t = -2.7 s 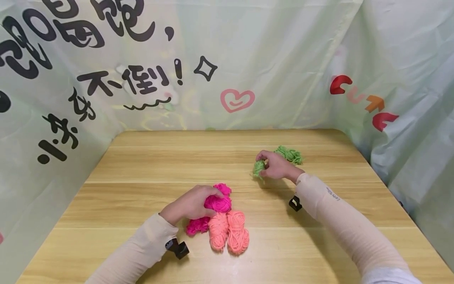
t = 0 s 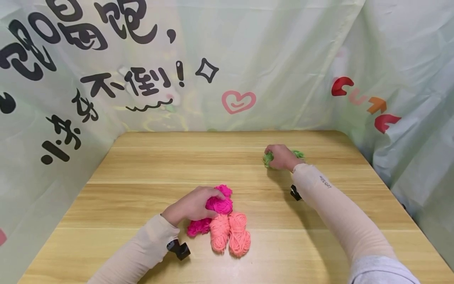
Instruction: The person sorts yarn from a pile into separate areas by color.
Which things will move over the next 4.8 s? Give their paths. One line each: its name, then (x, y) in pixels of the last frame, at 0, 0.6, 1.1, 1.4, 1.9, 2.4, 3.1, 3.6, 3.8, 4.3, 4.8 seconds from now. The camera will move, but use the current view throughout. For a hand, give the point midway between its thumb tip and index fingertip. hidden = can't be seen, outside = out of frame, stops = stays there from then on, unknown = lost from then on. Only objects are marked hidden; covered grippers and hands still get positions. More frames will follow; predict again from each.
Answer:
green yarn skein: (269, 159) (272, 158) (275, 158) (277, 157) (280, 157) (282, 157) (282, 157) stops
left hand: (225, 209) (225, 209) (225, 209) (225, 209) (225, 209) (225, 209) (225, 209) (227, 207) (226, 206) (225, 200) (227, 195)
right hand: (272, 158) (276, 157) (280, 157) (282, 157) (286, 157) (287, 156) (289, 156) (285, 153) (282, 153) (277, 155) (270, 160)

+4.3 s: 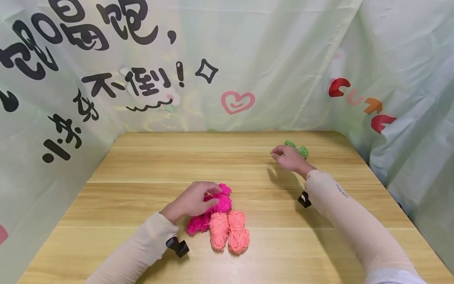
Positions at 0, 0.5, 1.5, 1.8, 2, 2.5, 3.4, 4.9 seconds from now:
left hand: (224, 198) (226, 193) (226, 206) (223, 213) (223, 217) (224, 229) (222, 231) (220, 233)
right hand: (276, 154) (269, 159) (254, 184) (251, 196) (250, 201) (246, 214) (242, 221) (243, 224)

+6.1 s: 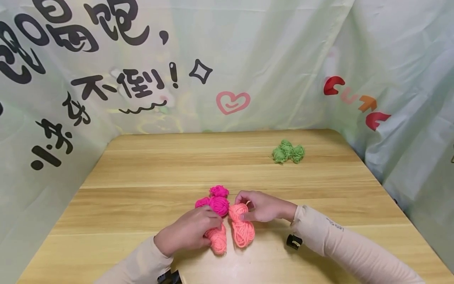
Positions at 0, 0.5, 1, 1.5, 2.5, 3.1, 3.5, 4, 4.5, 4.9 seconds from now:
thick coral yarn skein: (241, 226) (242, 222) (243, 218) (244, 214) (245, 203) (245, 198) (246, 195) (246, 193) (246, 190) (247, 189)
left hand: (218, 238) (221, 239) (220, 240) (221, 239) (222, 240) (223, 240) (223, 240) (224, 241) (226, 238) (227, 238)
right hand: (242, 215) (243, 212) (244, 208) (244, 204) (245, 194) (246, 188) (247, 185) (247, 183) (247, 181) (248, 179)

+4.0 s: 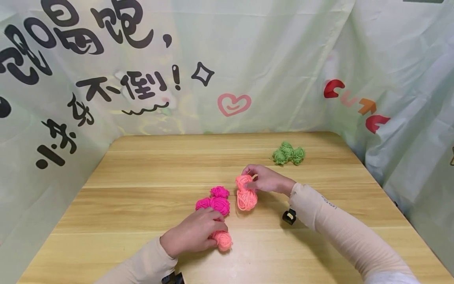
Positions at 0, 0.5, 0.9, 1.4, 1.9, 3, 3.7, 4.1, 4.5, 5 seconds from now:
thick coral yarn skein: (246, 193) (246, 191) (247, 189) (247, 187) (248, 184) (249, 178) (250, 174) (251, 172) (253, 168) (255, 165)
slim coral yarn skein: (222, 238) (224, 237) (225, 235) (227, 233) (229, 231) (234, 223) (236, 215) (238, 210) stops
left hand: (225, 241) (227, 238) (228, 238) (230, 237) (232, 234) (238, 227) (240, 219) (241, 216) stops
right hand: (247, 184) (248, 182) (248, 180) (248, 177) (249, 175) (251, 169) (253, 164) (254, 162) (255, 158) (256, 155)

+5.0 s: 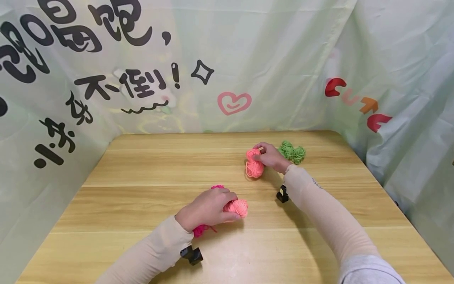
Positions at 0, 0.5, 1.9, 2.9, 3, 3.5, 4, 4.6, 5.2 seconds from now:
slim coral yarn skein: (238, 207) (238, 204) (237, 186) (235, 170) (235, 170) (232, 168) (231, 168) (231, 167) (231, 164)
left hand: (240, 213) (241, 210) (242, 190) (241, 168) (241, 167) (237, 164) stops

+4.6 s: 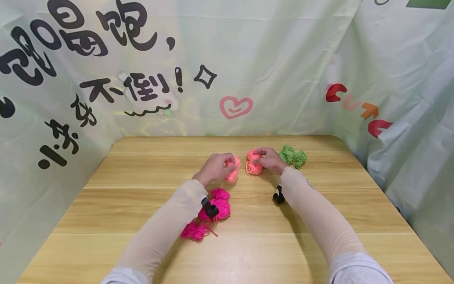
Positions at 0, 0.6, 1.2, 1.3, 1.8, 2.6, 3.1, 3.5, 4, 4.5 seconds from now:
slim coral yarn skein: (233, 170) (233, 167) (234, 164) (234, 164) (236, 163) (240, 161) stops
left hand: (239, 167) (239, 165) (240, 163) stops

